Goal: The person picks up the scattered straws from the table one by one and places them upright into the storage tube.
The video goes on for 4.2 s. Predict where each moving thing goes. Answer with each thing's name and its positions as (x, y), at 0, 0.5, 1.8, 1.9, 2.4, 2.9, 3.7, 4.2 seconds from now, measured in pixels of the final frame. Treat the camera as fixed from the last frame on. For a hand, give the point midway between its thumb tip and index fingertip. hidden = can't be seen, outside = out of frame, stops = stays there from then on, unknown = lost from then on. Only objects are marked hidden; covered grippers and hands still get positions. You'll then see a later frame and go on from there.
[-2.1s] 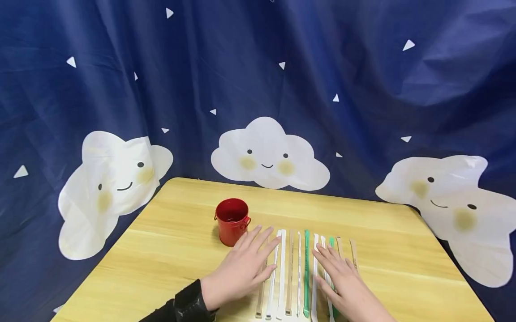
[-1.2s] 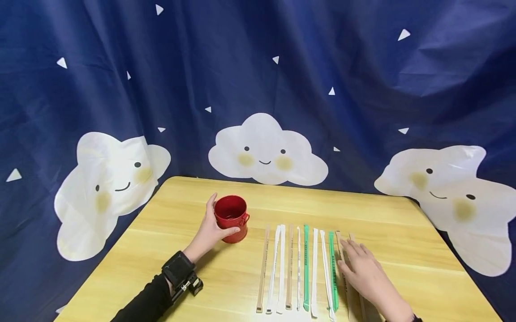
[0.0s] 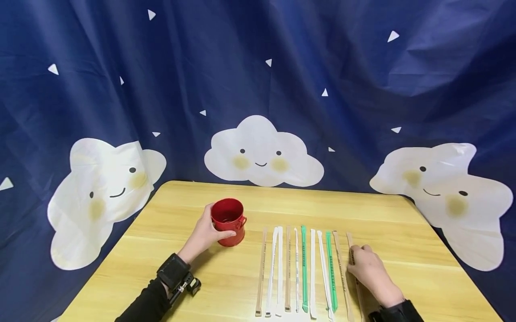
brown paper-wrapped straw: (356, 276) (356, 277) (316, 212) (310, 205) (272, 184) (237, 192) (219, 209) (216, 216)
right hand: (352, 262) (354, 264) (316, 206) (309, 201) (274, 182) (239, 191) (217, 209) (216, 211)

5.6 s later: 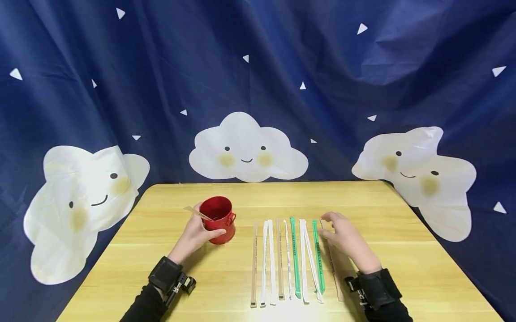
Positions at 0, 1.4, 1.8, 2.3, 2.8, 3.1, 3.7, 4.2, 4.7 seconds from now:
brown paper-wrapped straw: (332, 261) (331, 257) (333, 249) (331, 234) (326, 223) (324, 222) (318, 216) (295, 197) (256, 187)
right hand: (321, 226) (332, 251) (334, 250) (333, 234) (328, 223) (325, 223) (320, 217) (296, 201) (256, 190)

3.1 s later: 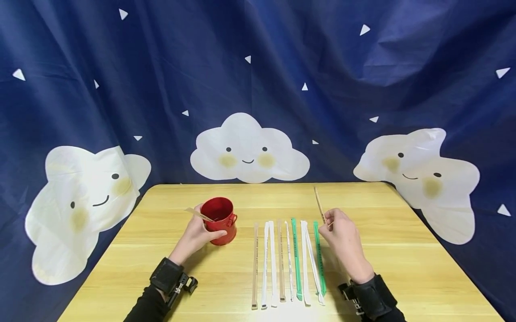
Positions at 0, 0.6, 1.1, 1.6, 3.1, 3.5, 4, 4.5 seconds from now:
brown paper-wrapped straw: (326, 224) (320, 218) (297, 199) (258, 188) (220, 198) (206, 213) (199, 213) (199, 213)
right hand: (327, 225) (322, 219) (298, 203) (258, 191) (220, 198) (222, 204) (243, 204) (293, 222)

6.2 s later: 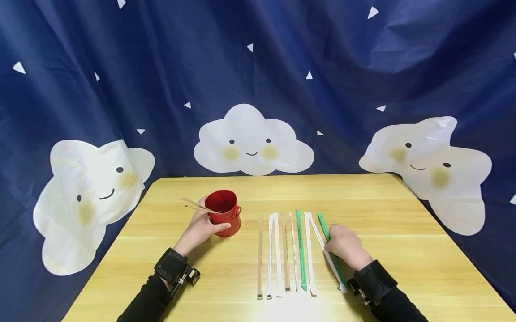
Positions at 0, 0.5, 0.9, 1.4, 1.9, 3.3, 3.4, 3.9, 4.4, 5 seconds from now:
green wrapped straw: (331, 249) (333, 234) (332, 225) (324, 220) (325, 215) (291, 181) (283, 180) (252, 178) (231, 188) (220, 192)
right hand: (333, 247) (332, 231) (330, 220) (325, 214) (327, 210) (287, 183) (280, 181) (248, 179) (229, 187) (219, 196)

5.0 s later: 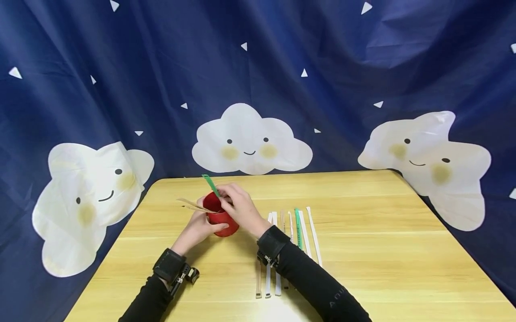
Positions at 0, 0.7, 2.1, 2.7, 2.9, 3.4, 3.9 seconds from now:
green wrapped straw: (217, 192) (202, 204) stops
right hand: (216, 195) (225, 196) (314, 240) (312, 236) (314, 233) stops

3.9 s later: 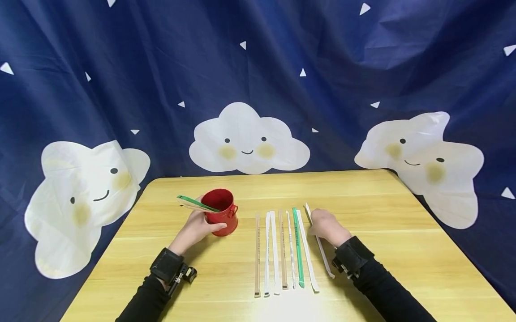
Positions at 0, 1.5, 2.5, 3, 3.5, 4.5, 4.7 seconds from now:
white paper-wrapped straw: (318, 240) (305, 216) (295, 201) (281, 190) (249, 186) (215, 194) (216, 197)
right hand: (315, 231) (306, 208) (295, 198) (280, 195) (246, 188) (212, 194) (212, 194)

